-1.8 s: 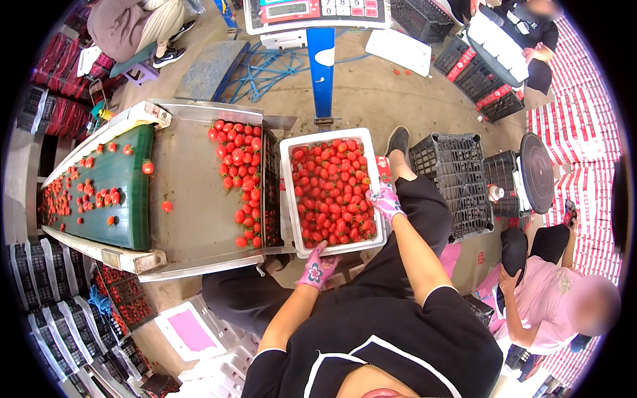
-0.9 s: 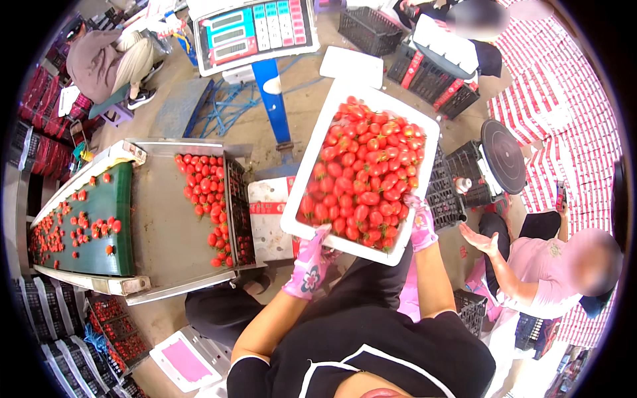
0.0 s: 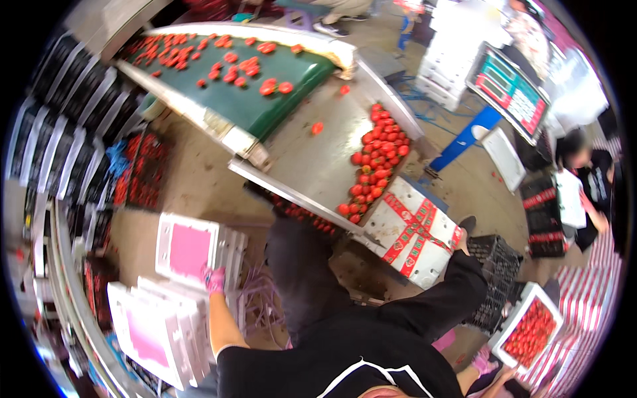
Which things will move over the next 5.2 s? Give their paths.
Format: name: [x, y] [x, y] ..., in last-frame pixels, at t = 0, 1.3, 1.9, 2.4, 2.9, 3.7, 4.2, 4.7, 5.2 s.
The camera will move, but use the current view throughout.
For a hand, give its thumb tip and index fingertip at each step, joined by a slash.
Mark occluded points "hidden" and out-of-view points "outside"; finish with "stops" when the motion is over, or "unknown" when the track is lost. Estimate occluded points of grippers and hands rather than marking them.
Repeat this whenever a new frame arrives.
white foam box full of cherry tomatoes: [527, 330] [547, 325] stops
white foam box with pink liner: [189, 251] [494, 227] [412, 224] [416, 222] [415, 220] [408, 222] [413, 222] stops
metal chute gate with handle: [388, 186] [388, 186] [390, 187] [389, 202] [380, 197] [390, 193] [390, 193] [374, 193] [386, 184]
left hand: [226, 267]/[209, 259] [427, 261]/[437, 257] [375, 253]/[375, 236] [383, 279]/[389, 270] [372, 276]/[379, 267] [388, 134]/[388, 111] [413, 206]/[422, 194] [372, 273]/[378, 262] [390, 259]/[385, 256]
right hand: [502, 347]/[493, 338] [508, 279]/[511, 272] [436, 239]/[444, 233] [432, 230]/[437, 225] [432, 230]/[434, 226] [427, 233]/[432, 225] [430, 233]/[434, 223] [431, 231]/[436, 224] [438, 237]/[443, 231]

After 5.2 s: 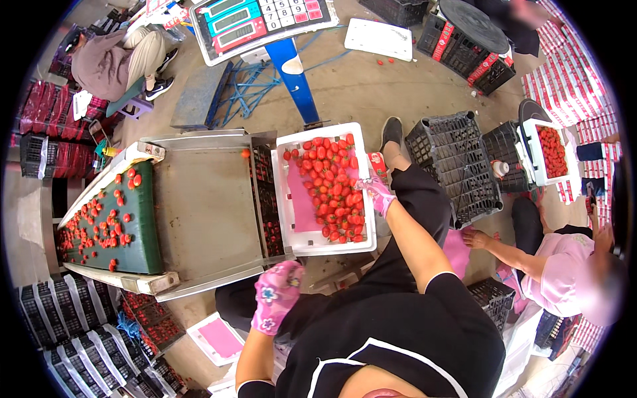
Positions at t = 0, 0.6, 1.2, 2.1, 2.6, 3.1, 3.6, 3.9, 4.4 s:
left hand: [300, 268]/[296, 267] [274, 262]/[273, 256] [274, 254]/[273, 247] [270, 256]/[269, 248] [265, 255]/[266, 247] [262, 253]/[265, 244] [266, 253]/[268, 244] [273, 250]/[274, 242] [266, 252]/[268, 244]
right hand: [355, 183]/[357, 171] [373, 179]/[374, 168] [418, 158]/[416, 153] [420, 152]/[419, 149] [408, 153]/[407, 151] [402, 154]/[402, 154] [409, 156]/[407, 159] stops

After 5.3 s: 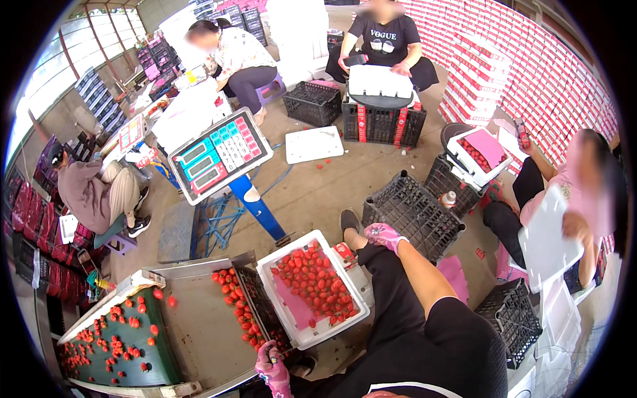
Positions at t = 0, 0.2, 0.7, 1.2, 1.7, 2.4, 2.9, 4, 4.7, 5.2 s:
metal chute gate with handle: [250, 304] [241, 311] [248, 310] [245, 309] [243, 312] [243, 317] stops
left hand: [269, 351]/[268, 344] [267, 353]/[266, 346] [270, 351]/[270, 344] [275, 348]/[274, 343] [275, 350]/[271, 343] [233, 316]/[222, 306] [226, 316]/[219, 310] [223, 369]/[206, 363] [239, 333]/[244, 329] [211, 306]/[216, 300]
right hand: [359, 233]/[357, 234] [352, 236]/[352, 237] [356, 236]/[356, 235] [363, 231]/[361, 231] [364, 229]/[361, 228] [363, 229]/[361, 228] [359, 230]/[358, 230] [349, 237]/[346, 233] [247, 330]/[225, 313] [220, 301]/[212, 282]

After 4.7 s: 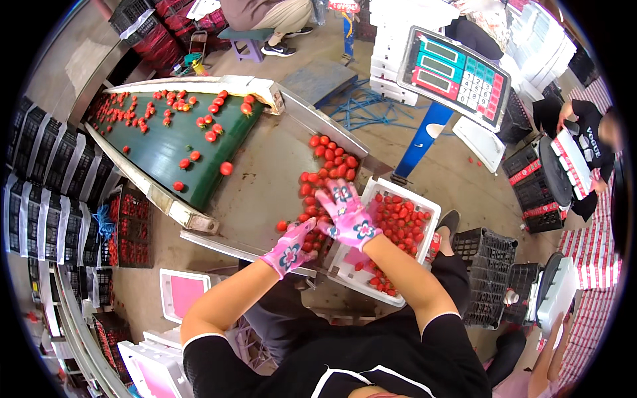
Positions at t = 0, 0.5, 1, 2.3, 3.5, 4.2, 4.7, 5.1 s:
handful of cherry tomatoes: hidden [330, 189] [316, 173] [323, 204] [368, 225] hidden hidden hidden
handful of cherry tomatoes: hidden hidden hidden hidden hidden [328, 195] [332, 184] [328, 169]
left hand: [313, 219]/[318, 220] [314, 171]/[320, 170] [305, 151]/[327, 155] [313, 206]/[311, 195] [375, 192]/[379, 190] [319, 212]/[316, 216] [318, 162]/[337, 165] [312, 145]/[330, 143]
right hand: [322, 223]/[322, 190] [324, 174]/[334, 152] [312, 164]/[319, 153] [325, 174]/[337, 152] [375, 205]/[378, 192] [344, 178]/[350, 161] [328, 159]/[341, 143] [324, 152]/[333, 143]

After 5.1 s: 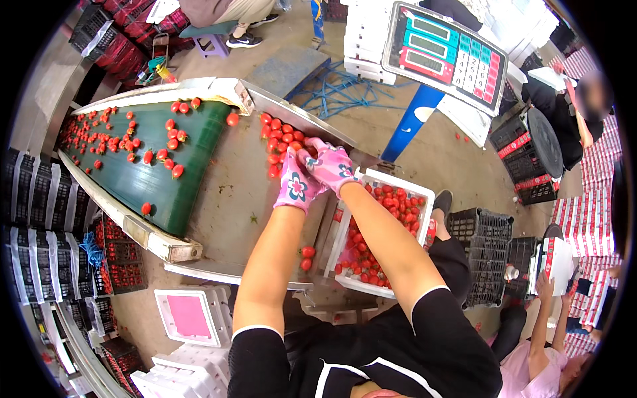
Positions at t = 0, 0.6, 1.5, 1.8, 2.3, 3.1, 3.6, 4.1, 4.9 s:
handful of cherry tomatoes: [309, 169] [367, 218] hidden hidden hidden hidden hidden hidden hidden
handful of cherry tomatoes: hidden hidden [312, 211] [318, 202] [308, 172] [366, 205] hidden hidden hidden
left hand: [289, 147]/[308, 142] [366, 181]/[362, 176] [308, 239]/[303, 219] [304, 190]/[309, 190] [288, 151]/[304, 146] [359, 185]/[362, 182] [300, 210]/[296, 197] [301, 229]/[299, 227] [307, 201]/[307, 197]
right hand: [302, 153]/[311, 142] [372, 188]/[370, 177] [312, 167]/[316, 152] [303, 164]/[312, 140] [300, 160]/[309, 141] [360, 197]/[369, 181] [369, 228]/[373, 213] [341, 240]/[342, 223] [295, 158]/[299, 146]

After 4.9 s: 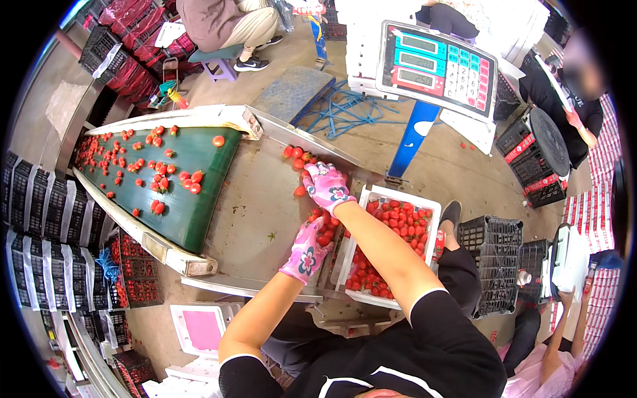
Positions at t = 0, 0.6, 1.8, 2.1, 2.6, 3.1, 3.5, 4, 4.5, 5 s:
handful of cherry tomatoes: [323, 221] [326, 214] [397, 255] hidden hidden hidden hidden hidden hidden hidden
handful of cherry tomatoes: hidden hidden hidden hidden hidden [314, 240] [314, 240] [313, 208] [292, 209] [387, 246]
left hand: [319, 219]/[320, 215] [315, 213]/[318, 211] [403, 247]/[396, 233] [340, 274]/[340, 258] [305, 281]/[306, 270] [285, 255]/[289, 245] [305, 248]/[310, 243] [300, 186]/[316, 181] [280, 205]/[294, 199] [384, 223]/[380, 221]
right hand: [307, 180]/[310, 168] [317, 169]/[326, 162] [416, 237]/[415, 235] [380, 235]/[378, 230] [328, 212]/[312, 217] [329, 208]/[333, 193] [301, 211]/[306, 186] [306, 193]/[312, 174] [293, 212]/[295, 191] [403, 223]/[399, 215]

